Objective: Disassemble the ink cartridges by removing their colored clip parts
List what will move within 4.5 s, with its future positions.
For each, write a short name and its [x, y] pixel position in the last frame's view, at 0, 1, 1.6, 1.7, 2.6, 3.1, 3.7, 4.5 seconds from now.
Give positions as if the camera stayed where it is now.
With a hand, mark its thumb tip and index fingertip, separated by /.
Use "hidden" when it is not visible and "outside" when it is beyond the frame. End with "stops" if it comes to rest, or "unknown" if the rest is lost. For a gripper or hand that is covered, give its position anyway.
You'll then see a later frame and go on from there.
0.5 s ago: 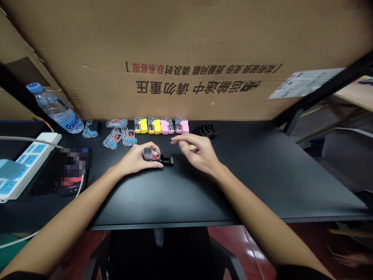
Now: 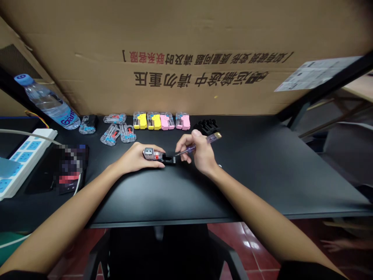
purple screwdriver with gold cap: [198, 145] [189, 147] [188, 144] [189, 144] [189, 146] [190, 142] [190, 147] [199, 147]
right hand: [187, 129]/[175, 151] [165, 144]/[172, 154] [168, 138]/[170, 150] [169, 138]/[170, 150] [167, 140]/[171, 154] [172, 139]/[171, 148] [167, 144]/[172, 156] [170, 144]/[176, 158]

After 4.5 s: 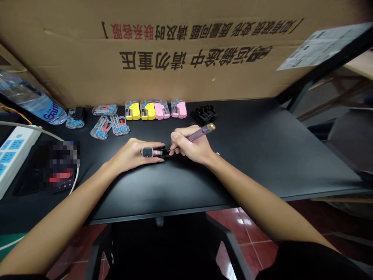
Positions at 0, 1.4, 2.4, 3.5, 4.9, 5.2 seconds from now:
purple screwdriver with gold cap: [196, 135] [185, 149] [183, 157] [198, 134] [170, 144] [170, 142]
clear ink cartridge with black top: [151, 152] [149, 144] [149, 143] [144, 139] stops
black cartridge clip: [166, 153] [161, 146] [160, 145] [160, 140] [157, 137] [157, 136]
left hand: [162, 161]/[165, 146] [163, 155]/[161, 143] [162, 154]/[159, 142] [158, 147]/[155, 132] [155, 144]/[154, 133] [155, 144]/[153, 132]
right hand: [164, 134]/[171, 149] [159, 144]/[171, 156] [161, 147]/[171, 158] [179, 126]/[174, 138] [165, 147]/[161, 147] [163, 146]/[162, 146]

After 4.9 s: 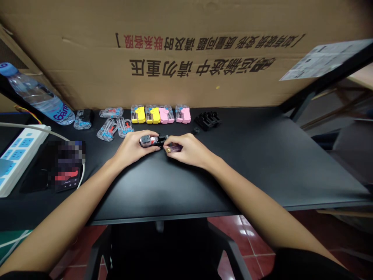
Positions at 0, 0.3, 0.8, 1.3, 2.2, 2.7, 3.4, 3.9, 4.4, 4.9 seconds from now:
purple screwdriver with gold cap: [174, 149] [174, 147] [174, 144] [175, 143] [169, 147] [211, 121] [205, 125] [206, 125] [206, 126] [204, 127]
clear ink cartridge with black top: [149, 141] [148, 140] [135, 129] [143, 134] stops
black cartridge clip: [162, 141] [162, 140] [153, 124] [157, 130] stops
small black ring: hidden hidden [161, 148] [161, 148] [163, 150] [197, 131] [196, 133] stops
left hand: [160, 147]/[159, 137] [159, 147]/[158, 136] [153, 134]/[146, 124] [154, 138]/[152, 128] stops
right hand: [169, 150]/[165, 151] [168, 150]/[167, 150] [173, 145]/[162, 142] [166, 147]/[165, 145] [166, 150]/[164, 147] [197, 129]/[202, 128] [196, 131]/[196, 127] [196, 131]/[197, 129] [195, 131]/[198, 130] [195, 134]/[196, 133]

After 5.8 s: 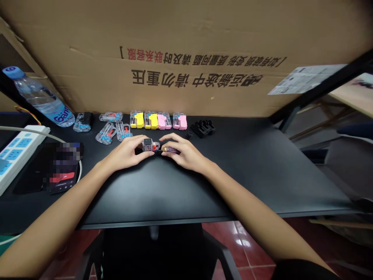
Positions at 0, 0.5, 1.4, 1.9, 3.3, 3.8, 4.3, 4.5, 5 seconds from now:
purple screwdriver with gold cap: [171, 149] [174, 151] [173, 149] [172, 153] [206, 126] [204, 125] [195, 122] [195, 122] [185, 118]
clear ink cartridge with black top: [150, 145] [152, 149] [151, 148] [153, 149] [150, 152] [146, 155] [139, 149] [137, 147] [133, 146]
black cartridge clip: [160, 152] [162, 154] [163, 154] [166, 156] [198, 132] [200, 128] hidden hidden hidden
left hand: [154, 152]/[152, 146] [155, 155]/[155, 150] [154, 155]/[153, 149] [155, 155]/[155, 148] [153, 151]/[155, 137] [155, 160]/[156, 155] [144, 151]/[149, 151] [142, 148]/[148, 148] [138, 145]/[144, 145]
right hand: [163, 152]/[161, 152] [165, 152]/[165, 153] [162, 156]/[161, 153] [164, 155]/[161, 157] [195, 128]/[200, 130] [197, 125]/[198, 126] [192, 122]/[188, 120] [191, 124]/[187, 121] [178, 126]/[180, 117]

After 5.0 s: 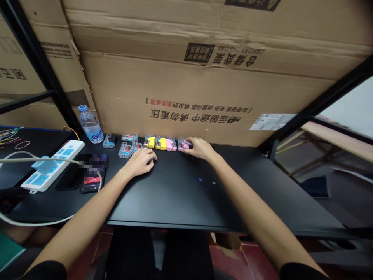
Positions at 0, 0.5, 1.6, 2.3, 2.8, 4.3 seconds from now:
purple screwdriver with gold cap: [188, 143] [184, 142] [187, 150] [179, 160] [182, 161] [193, 158]
clear ink cartridge with black top: [149, 160] [148, 156] [147, 156] [148, 142] stops
ink cartridge with pink clip: [184, 145] [181, 146] [183, 152] [176, 162] [170, 158] [165, 167]
left hand: [152, 160]/[156, 161] [153, 159]/[154, 150] [151, 160]/[153, 152] [156, 162]/[165, 150] [169, 162]/[170, 155] [171, 177]/[166, 167]
right hand: [183, 149]/[185, 142] [179, 150]/[177, 140] [178, 156]/[175, 142] [172, 169]/[167, 155] [169, 165]/[170, 161] [179, 152]/[176, 163]

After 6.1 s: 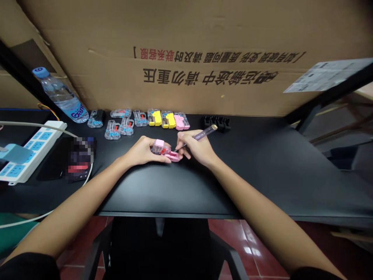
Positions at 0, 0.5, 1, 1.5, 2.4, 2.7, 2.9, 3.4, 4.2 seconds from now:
purple screwdriver with gold cap: [198, 137] [192, 143] [198, 147] [187, 142] [182, 144] [190, 140] [188, 143] stops
ink cartridge with pink clip: [164, 151] [163, 148] [159, 140] [154, 134] [160, 138] [161, 137] [165, 142] [165, 142] [161, 137]
left hand: [171, 163]/[170, 150] [170, 162]/[166, 154] [167, 149]/[163, 137] [163, 138]/[158, 132] [164, 138]/[162, 132] [164, 143]/[162, 133] [164, 147]/[163, 141] [164, 147]/[164, 140] [162, 142]/[157, 140]
right hand: [173, 133]/[176, 148] [168, 143]/[173, 157] [179, 137]/[171, 149] [175, 133]/[171, 143] [168, 146]/[168, 148] [172, 139]/[170, 139] [173, 144]/[170, 145] [172, 143]/[171, 150] [171, 145]/[169, 144]

